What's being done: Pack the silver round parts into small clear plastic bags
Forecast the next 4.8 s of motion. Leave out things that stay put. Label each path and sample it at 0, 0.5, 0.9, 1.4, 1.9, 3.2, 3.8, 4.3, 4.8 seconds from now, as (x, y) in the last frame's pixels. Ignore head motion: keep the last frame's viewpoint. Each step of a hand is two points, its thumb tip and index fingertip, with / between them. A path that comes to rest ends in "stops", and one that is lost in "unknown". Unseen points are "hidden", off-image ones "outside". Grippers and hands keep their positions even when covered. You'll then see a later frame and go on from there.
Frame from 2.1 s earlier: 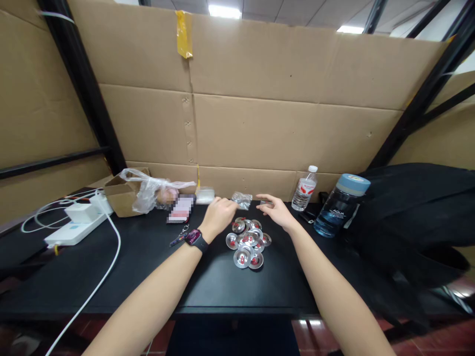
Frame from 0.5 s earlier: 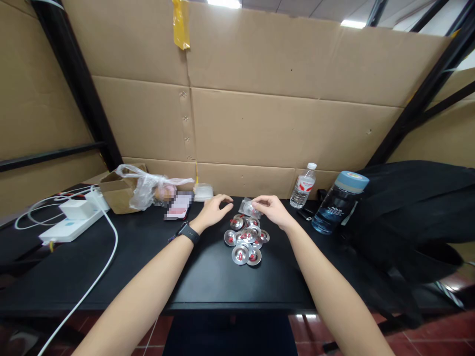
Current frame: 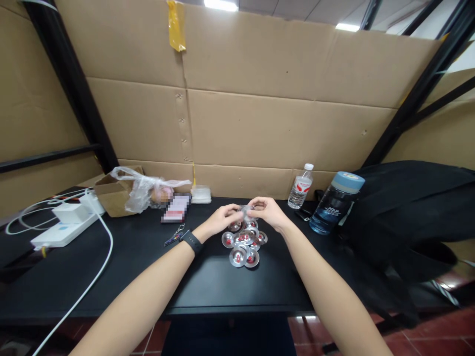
small clear bag of metal parts: (246, 213) (245, 210) (248, 205) (244, 201) (246, 200) (201, 194) hidden hidden hidden
silver round disc: hidden hidden hidden hidden hidden (239, 227) (241, 213) (238, 213) (265, 212)
left hand: (243, 214)/(244, 212) (240, 225)/(241, 209) (243, 214)/(242, 210) (238, 203)/(237, 204) (246, 227)/(250, 211) (206, 204)/(210, 199) (239, 213)/(240, 212) (236, 212)/(236, 213) (227, 224)/(230, 219)
right hand: (246, 214)/(248, 207) (249, 207)/(248, 207) (252, 198)/(250, 201) (252, 198)/(251, 200) (253, 199)/(253, 198) (236, 236)/(232, 226) (241, 209)/(241, 209) (237, 218)/(239, 209) (259, 216)/(261, 212)

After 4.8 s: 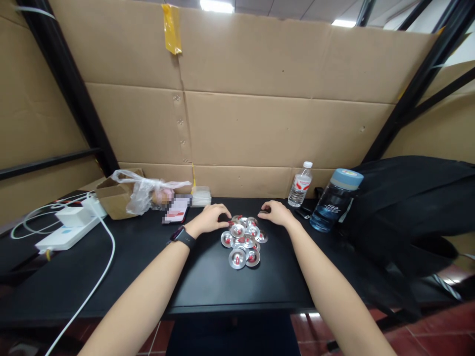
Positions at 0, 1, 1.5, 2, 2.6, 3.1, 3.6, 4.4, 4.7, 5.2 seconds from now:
silver round disc: hidden (237, 206) (239, 207) (265, 207) (265, 215) (268, 217) hidden hidden hidden hidden
silver round disc: hidden hidden hidden (237, 230) (237, 230) (237, 227) (238, 210) (266, 213) stops
small red plastic piece: hidden hidden (236, 206) (219, 219) hidden hidden hidden hidden hidden hidden
left hand: (228, 224)/(231, 219) (237, 208)/(236, 209) (237, 210)/(238, 212) (216, 217)/(220, 215) (237, 230)/(236, 231) (238, 226)/(237, 230) (237, 209)/(239, 209) (215, 220)/(220, 216) (219, 222)/(219, 218) (224, 219)/(227, 215)
right hand: (260, 215)/(262, 211) (236, 215)/(239, 202) (237, 215)/(240, 200) (265, 212)/(264, 202) (265, 219)/(260, 215) (271, 214)/(267, 213) (239, 220)/(238, 202) (269, 220)/(266, 211) (270, 223)/(266, 216) (270, 221)/(267, 215)

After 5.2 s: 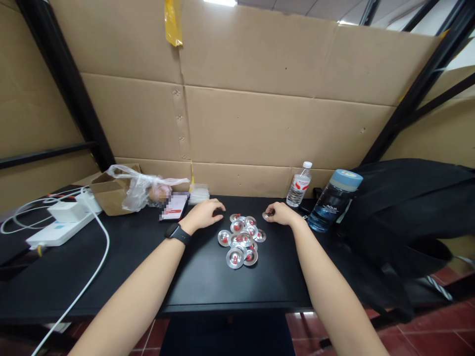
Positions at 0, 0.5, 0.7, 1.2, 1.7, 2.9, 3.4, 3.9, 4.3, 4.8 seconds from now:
silver round disc: (237, 226) (237, 226) (236, 223) (239, 211) (266, 214) hidden hidden hidden hidden hidden
silver round disc: (235, 218) (235, 218) (235, 218) (235, 218) (235, 218) (234, 213) (235, 207) (244, 209) (265, 213) (266, 218)
small red plastic piece: hidden hidden hidden (233, 210) (216, 218) (215, 218) hidden hidden hidden hidden
small red plastic piece: hidden hidden hidden hidden hidden hidden (234, 204) (226, 213) (216, 217) hidden
left hand: (222, 217)/(225, 213) (239, 226)/(237, 229) (237, 221)/(235, 225) (230, 210)/(231, 208) (213, 215)/(216, 214) (216, 214)/(218, 217) (230, 207)/(230, 208) (222, 210)/(223, 210) (216, 215)/(217, 213) (237, 223)/(244, 226)
right hand: (268, 221)/(266, 215) (266, 217)/(264, 212) (254, 215)/(251, 207) (238, 221)/(238, 207) (265, 221)/(264, 213) (241, 216)/(233, 214) (235, 215)/(232, 205) (243, 218)/(242, 204) (265, 220)/(265, 212) (268, 222)/(267, 217)

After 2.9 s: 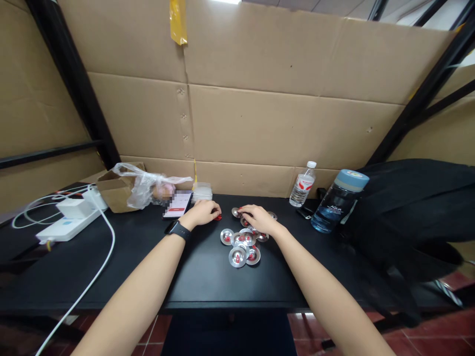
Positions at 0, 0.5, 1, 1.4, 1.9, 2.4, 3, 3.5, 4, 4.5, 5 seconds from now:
silver round disc: (237, 212) (237, 206) (247, 208) (267, 212) (269, 217) (270, 215) hidden hidden hidden hidden hidden
silver round disc: hidden hidden (245, 221) (245, 221) (240, 221) (235, 222) (240, 211) (269, 214) hidden hidden hidden
silver round disc: hidden hidden hidden (253, 220) (253, 220) (253, 220) (253, 220) (253, 220) (252, 219) (243, 208) (239, 210)
small red plastic piece: hidden (237, 203) (229, 211) (219, 216) hidden hidden hidden hidden hidden hidden hidden
small red plastic piece: hidden hidden hidden hidden hidden hidden (237, 210) (216, 214) hidden hidden hidden
left hand: (219, 212)/(221, 215) (233, 206)/(233, 207) (225, 209)/(226, 209) (218, 213)/(220, 212) (240, 222)/(247, 225) (235, 221)/(235, 224) (238, 211)/(236, 212) (211, 213)/(214, 213) (210, 209)/(219, 210) (242, 210)/(241, 212) (237, 212)/(235, 215)
right hand: (244, 215)/(236, 213) (238, 214)/(235, 204) (246, 217)/(245, 203) (268, 220)/(268, 212) (271, 221)/(270, 216) (272, 217)/(271, 214) (237, 221)/(236, 205) (270, 220)/(271, 214) (253, 219)/(253, 219) (243, 207)/(243, 206) (240, 221)/(239, 205)

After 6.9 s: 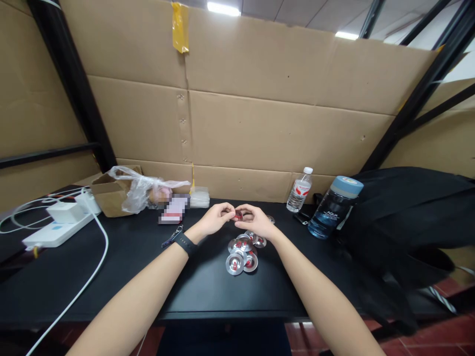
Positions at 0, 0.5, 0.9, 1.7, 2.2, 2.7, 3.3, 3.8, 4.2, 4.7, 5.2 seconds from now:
silver round disc: (238, 215) (267, 212) hidden hidden hidden hidden hidden hidden hidden hidden hidden
silver round disc: hidden (243, 243) (242, 240) (241, 208) (248, 207) (268, 218) hidden hidden hidden hidden hidden
silver round disc: (251, 235) (251, 235) (251, 235) (251, 235) (251, 235) (251, 235) (253, 234) (245, 217) (246, 217) (264, 213) (267, 218)
left hand: (238, 214)/(236, 215) (219, 218)/(221, 220) (247, 248)/(249, 245) (236, 214)/(237, 205) (224, 215)/(228, 211) (227, 224)/(225, 219) (225, 224)/(233, 223) (243, 223)/(245, 221) (242, 220)/(243, 223) (221, 217)/(222, 217) (248, 241)/(246, 245)
right hand: (236, 226)/(235, 212) (262, 218)/(265, 210) (263, 224)/(261, 213) (242, 218)/(241, 201) (246, 215)/(246, 203) (265, 224)/(265, 215) (259, 245)/(246, 234) (246, 227)/(238, 213) (244, 231)/(238, 213) (263, 223)/(261, 210) (269, 224)/(270, 218)

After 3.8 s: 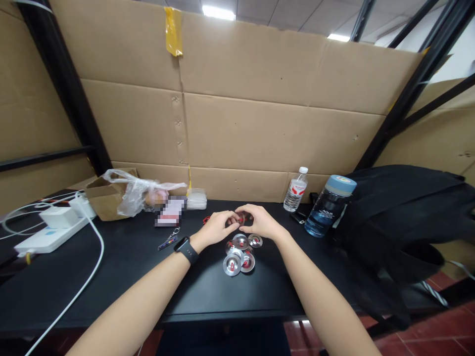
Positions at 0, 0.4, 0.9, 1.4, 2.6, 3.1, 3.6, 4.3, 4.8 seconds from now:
silver round disc: (241, 218) (242, 218) (261, 213) (264, 219) hidden hidden hidden hidden hidden
silver round disc: (240, 241) (240, 241) (240, 241) (242, 241) (239, 216) (268, 217) hidden hidden hidden
silver round disc: hidden hidden hidden hidden (239, 241) (239, 241) (241, 241) (235, 215) (224, 228)
left hand: (240, 224)/(242, 222) (239, 221)/(240, 224) (218, 219)/(219, 218) (245, 242)/(243, 246) (237, 214)/(237, 216) (215, 219)/(220, 220) (239, 242)/(238, 243) (230, 214)/(229, 216) (226, 222)/(227, 223)
right hand: (242, 228)/(235, 214) (241, 232)/(235, 214) (260, 223)/(258, 210) (266, 224)/(267, 218) (242, 228)/(236, 213) (267, 226)/(266, 217) (257, 222)/(256, 213) (240, 223)/(236, 209) (239, 228)/(234, 219)

